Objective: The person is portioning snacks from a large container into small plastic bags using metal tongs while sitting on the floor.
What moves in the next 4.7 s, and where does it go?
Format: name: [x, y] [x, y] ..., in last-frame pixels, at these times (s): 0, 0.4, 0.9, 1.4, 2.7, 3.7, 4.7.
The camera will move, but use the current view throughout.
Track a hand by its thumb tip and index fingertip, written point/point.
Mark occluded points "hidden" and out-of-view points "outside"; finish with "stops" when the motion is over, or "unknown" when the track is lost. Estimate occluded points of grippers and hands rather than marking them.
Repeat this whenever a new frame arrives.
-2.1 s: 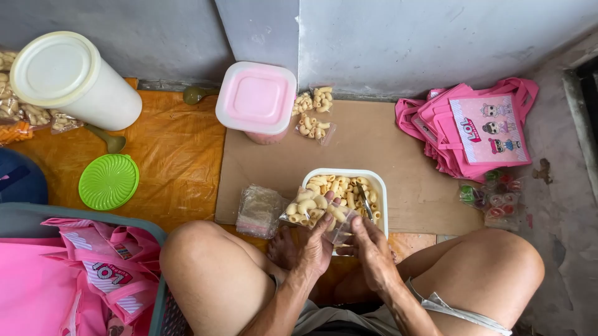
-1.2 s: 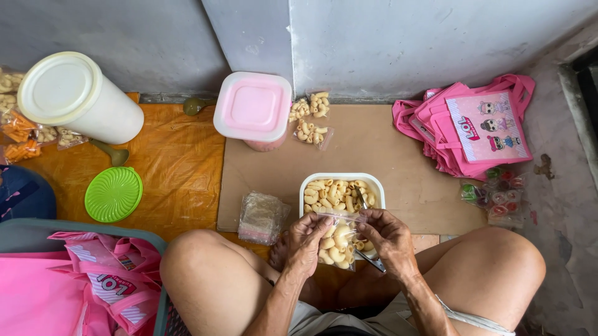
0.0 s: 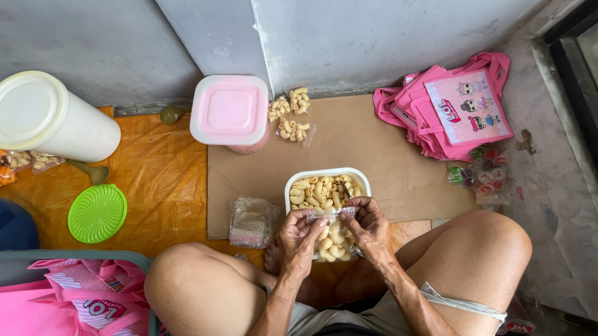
left hand: [325, 221]/[315, 212] [327, 223]/[316, 213] [333, 226]/[319, 211] [331, 223]/[317, 208] [325, 221]/[309, 203] [314, 214]/[310, 208] [331, 234]/[323, 211]
right hand: [342, 216]/[350, 204] [342, 216]/[348, 207] [341, 218]/[348, 208] [332, 223]/[339, 207] [349, 213]/[358, 203] [349, 213]/[354, 203] [334, 229]/[333, 209]

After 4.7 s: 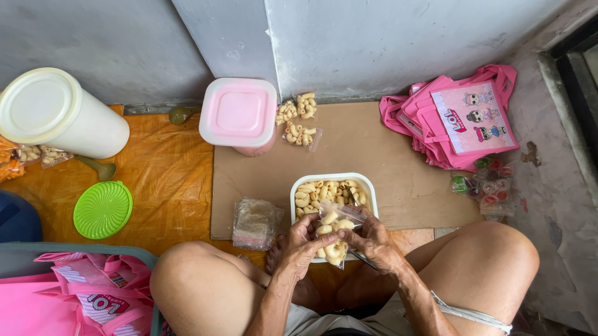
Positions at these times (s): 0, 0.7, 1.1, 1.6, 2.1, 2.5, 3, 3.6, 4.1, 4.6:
clear plastic snack bag: [335, 231] [299, 112] stops
clear plastic snack bag: hidden hidden hidden hidden hidden hidden hidden [256, 216] [305, 205] [322, 214]
metal tongs: [362, 245] [362, 245] [348, 230] [351, 225] [352, 221] [351, 219] [351, 221] [351, 222] [357, 215] [357, 215]
left hand: [337, 237]/[329, 215] [269, 204]/[275, 204] [233, 196]/[242, 191] [245, 192]/[253, 193] [234, 199]/[237, 193] [244, 201]/[246, 198] [248, 210]/[252, 211] [261, 205]/[261, 206] [290, 193]/[291, 195] [332, 230]/[328, 218]
right hand: [340, 232]/[339, 212] [352, 209]/[353, 189] [340, 255]/[346, 235] [349, 256]/[351, 237] [351, 256]/[353, 236] [351, 256]/[352, 235] [351, 258]/[352, 236] [348, 257]/[350, 237] [331, 237]/[339, 203] [337, 225]/[338, 234]

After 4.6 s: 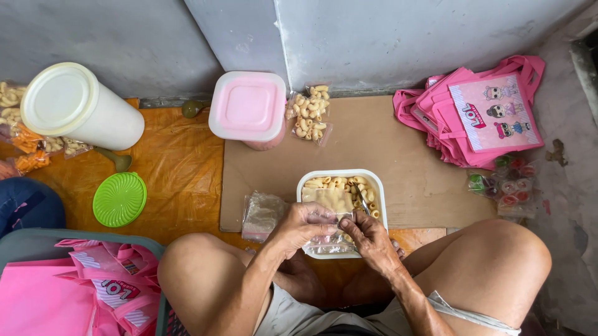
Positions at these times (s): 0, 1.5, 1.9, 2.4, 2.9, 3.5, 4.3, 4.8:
clear plastic snack bag: [328, 211] [292, 186] [300, 187] [329, 191] [313, 183] [314, 204] [267, 195] [273, 199]
metal tongs: [363, 213] [342, 213] [334, 217] [339, 206] [327, 212] [320, 215] [353, 230] [332, 237]
left hand: [337, 228]/[333, 215] [310, 186]/[302, 183] [329, 203]/[321, 187] [357, 223]/[351, 212] [316, 201]/[318, 201] [326, 204]/[334, 187] [279, 180]/[280, 181] [280, 182]/[284, 183]
right hand: [343, 223]/[344, 232] [357, 236]/[358, 216] [349, 236]/[348, 216] [349, 223]/[360, 205] [343, 231]/[356, 199] [341, 237]/[333, 211] [373, 249]/[370, 221] [355, 246]/[347, 230]

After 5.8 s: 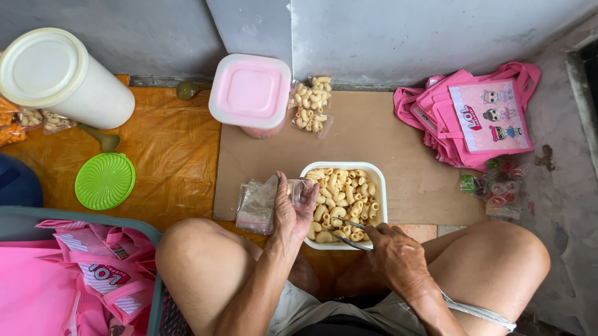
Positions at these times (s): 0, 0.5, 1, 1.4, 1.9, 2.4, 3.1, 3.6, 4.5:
clear plastic snack bag: [285, 191] [279, 193] [297, 195] [288, 192] [292, 196] [301, 196] [292, 187] [295, 189] [319, 212]
metal tongs: [353, 233] [358, 230] [340, 224] [362, 222] [360, 231] [344, 224] [371, 228] [372, 228] [351, 240]
left hand: [279, 173]/[287, 174] [280, 176]/[292, 180] [301, 181]/[317, 185] [291, 177]/[303, 182] [300, 183]/[310, 184] [321, 192]/[324, 190] [304, 181]/[307, 179] [312, 185]/[310, 181] [332, 215]/[343, 201]
right hand: [372, 244]/[375, 229] [374, 250]/[373, 227] [354, 248]/[353, 217] [384, 225]/[387, 225] [377, 253]/[376, 225] [357, 245]/[359, 217] [392, 240]/[390, 237] [389, 247]/[390, 236] [363, 257]/[359, 228]

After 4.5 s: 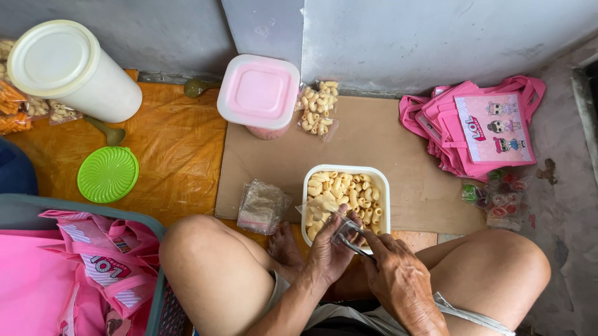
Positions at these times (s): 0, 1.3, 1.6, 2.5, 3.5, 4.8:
clear plastic snack bag: [323, 213] [279, 199] [285, 201] [312, 209] [284, 202] [308, 209]
metal tongs: [355, 242] [351, 240] [373, 238] [356, 240] [361, 241] [357, 235]
left hand: [337, 216]/[347, 204] [290, 195]/[293, 188] [301, 199]/[300, 191] [333, 216]/[337, 195] [285, 196]/[302, 190] [326, 210]/[327, 196]
right hand: [367, 259]/[364, 230] [367, 259]/[366, 236] [387, 262]/[382, 240] [364, 260]/[365, 235] [382, 250]/[375, 239] [375, 255]/[373, 229]

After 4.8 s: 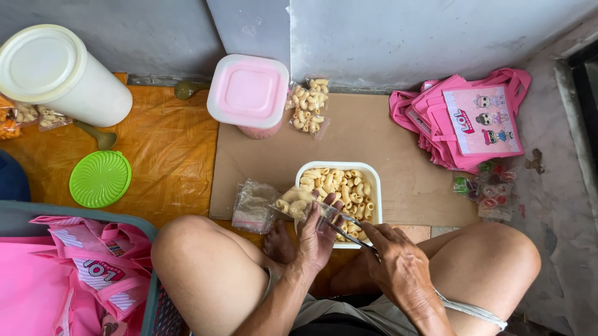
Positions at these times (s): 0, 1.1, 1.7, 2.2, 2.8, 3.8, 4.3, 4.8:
clear plastic snack bag: [299, 205] [293, 202] [291, 201] [293, 201] [311, 205] [284, 197] [288, 199] [295, 199]
metal tongs: [348, 229] [363, 212] [370, 223] [352, 237] [356, 240] [367, 214] [363, 216] [346, 232]
left hand: [317, 205]/[318, 191] [305, 200]/[311, 191] [301, 196]/[309, 189] [297, 197]/[314, 185] [329, 210]/[336, 195] [292, 194]/[300, 184] [292, 195]/[302, 186] [297, 197]/[316, 185]
right hand: [365, 248]/[364, 223] [381, 235]/[379, 214] [383, 241]/[377, 220] [367, 260]/[366, 231] [368, 257]/[364, 229] [378, 231]/[381, 211] [374, 236]/[375, 214] [359, 257]/[360, 226]

